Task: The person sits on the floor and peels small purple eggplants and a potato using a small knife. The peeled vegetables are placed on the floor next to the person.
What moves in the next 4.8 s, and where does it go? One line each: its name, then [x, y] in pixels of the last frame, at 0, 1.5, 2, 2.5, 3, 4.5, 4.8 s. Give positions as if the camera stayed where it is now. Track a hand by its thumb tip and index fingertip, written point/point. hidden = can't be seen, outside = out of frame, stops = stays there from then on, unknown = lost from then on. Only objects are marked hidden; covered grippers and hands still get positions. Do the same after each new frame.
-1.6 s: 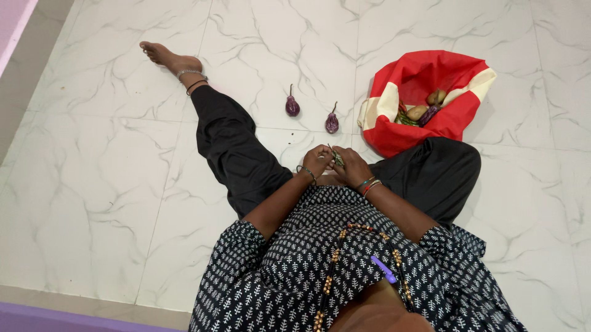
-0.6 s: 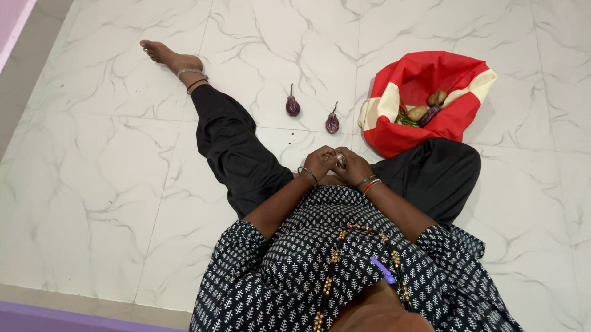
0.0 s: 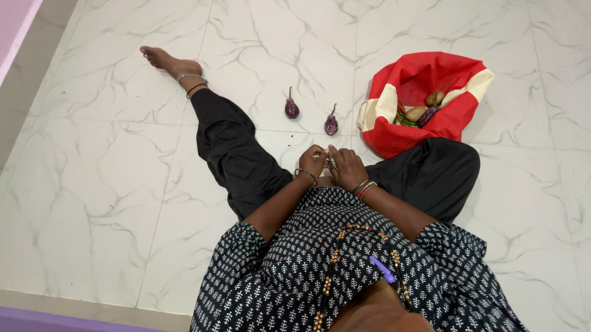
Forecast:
left hand: [328, 150]/[326, 154] [335, 151]/[333, 155] [335, 152]/[335, 152] [335, 150]/[332, 154] [334, 152]/[333, 156] [139, 68]/[153, 61] [138, 69]/[153, 63]

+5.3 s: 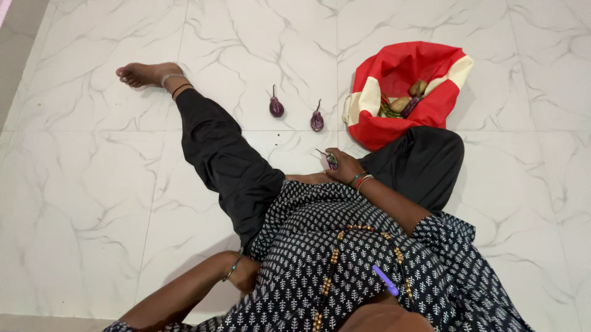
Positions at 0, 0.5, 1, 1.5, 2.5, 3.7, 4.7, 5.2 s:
left hand: [127, 72]/[140, 70] [327, 157]/[318, 166] [320, 147]/[320, 156] [321, 150]/[322, 154] [341, 162]/[335, 148] [327, 171]/[323, 141] [323, 167]/[325, 150] [340, 169]/[335, 155]
right hand: [326, 173]/[327, 151] [324, 169]/[328, 149] [324, 166]/[323, 146] [322, 171]/[323, 153] [344, 140]/[334, 158] [327, 158]/[329, 163] [338, 155]/[330, 146] [341, 145]/[338, 139]

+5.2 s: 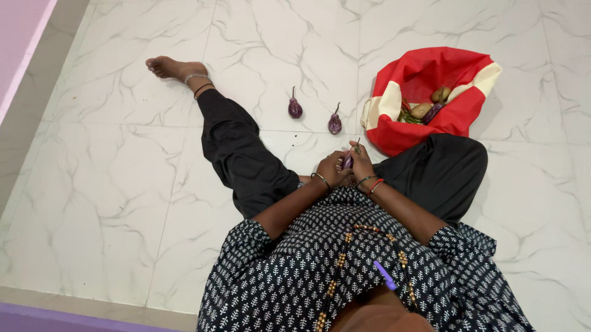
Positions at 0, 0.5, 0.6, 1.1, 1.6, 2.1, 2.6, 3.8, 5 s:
small striped purple eggplant: [346, 162] [348, 159] [347, 160] [346, 158] [350, 153] [348, 155] [347, 153] [349, 154] [333, 161]
left hand: [350, 170]/[346, 156] [347, 169]/[343, 156] [348, 169]/[343, 156] [345, 167]/[341, 157] [351, 157]/[349, 143] [137, 67]/[149, 65] [148, 69]/[159, 63] [343, 136]/[345, 130] [325, 152]/[328, 152]
right hand: [352, 147]/[349, 141] [344, 155]/[346, 144] [343, 157]/[344, 146] [339, 157]/[342, 145] [347, 152]/[347, 142] [344, 158]/[345, 146] [343, 158]/[343, 146] [337, 160]/[343, 148] [329, 166]/[335, 166]

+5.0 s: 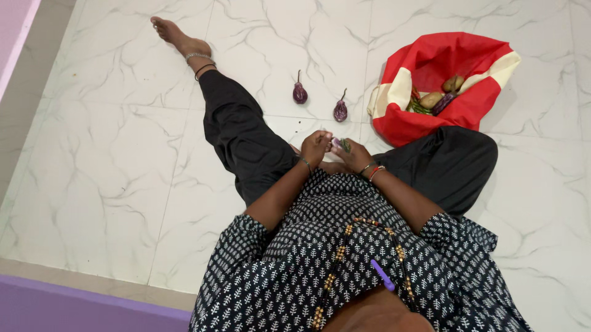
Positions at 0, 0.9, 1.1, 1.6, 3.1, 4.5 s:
small striped purple eggplant: [338, 145] [325, 110] [323, 103] hidden hidden [307, 93]
purple eggplant with long stem: [340, 111] [340, 111] [340, 111] [349, 106] [316, 85] [318, 89]
light brown potato: [431, 100] [431, 100] [431, 100] [431, 100] [431, 100] [439, 80]
left hand: [330, 136]/[333, 136] [322, 90]/[328, 74] [335, 107]/[332, 102] [354, 122]/[341, 97] [324, 104]/[316, 81] [316, 96]/[304, 85]
right hand: [334, 149]/[340, 150] [434, 100]/[423, 88] [420, 94]/[420, 94] [405, 109]/[411, 99] [440, 110]/[454, 100] [429, 86]/[447, 89]

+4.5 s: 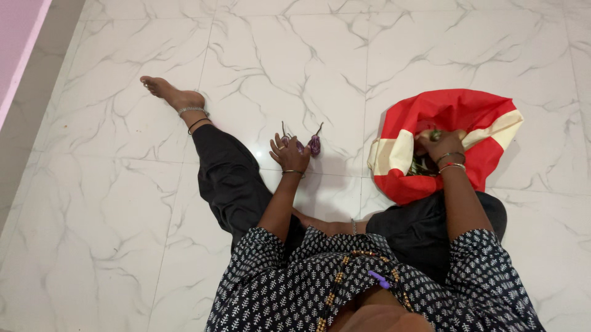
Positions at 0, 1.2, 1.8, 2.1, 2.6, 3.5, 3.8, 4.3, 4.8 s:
light brown potato: [426, 136] [333, 176] [343, 180] [345, 178] [347, 179] [343, 180] stops
left hand: [308, 149]/[296, 138] [330, 177]/[332, 170] [346, 186]/[340, 175] [348, 191]/[342, 169] [349, 192]/[341, 172] [348, 190]/[340, 172] [350, 196]/[344, 173] stops
right hand: [417, 137]/[436, 138] [345, 173]/[339, 170] [346, 170]/[339, 166] [350, 165]/[343, 163] [352, 168]/[348, 163] [347, 174]/[344, 168] stops

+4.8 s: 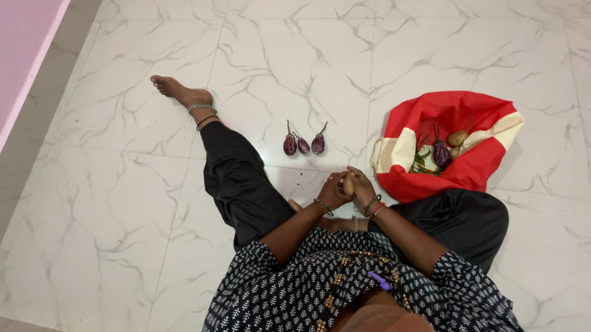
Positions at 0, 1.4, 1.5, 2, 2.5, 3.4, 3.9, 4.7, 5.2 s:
left hand: [353, 196]/[348, 172] [354, 187]/[348, 175] [351, 182]/[345, 178] [349, 184]/[349, 186] [345, 201]/[343, 182] [344, 189]/[338, 176] [349, 205]/[348, 179] [348, 202]/[347, 178] [344, 194]/[335, 172]
right hand: [352, 173]/[346, 167] [359, 169]/[354, 164] [357, 171]/[351, 164] [351, 182]/[350, 173] [355, 177]/[346, 177] [352, 179]/[343, 177] [353, 178]/[347, 175] [346, 181]/[349, 171] [344, 186]/[340, 178]

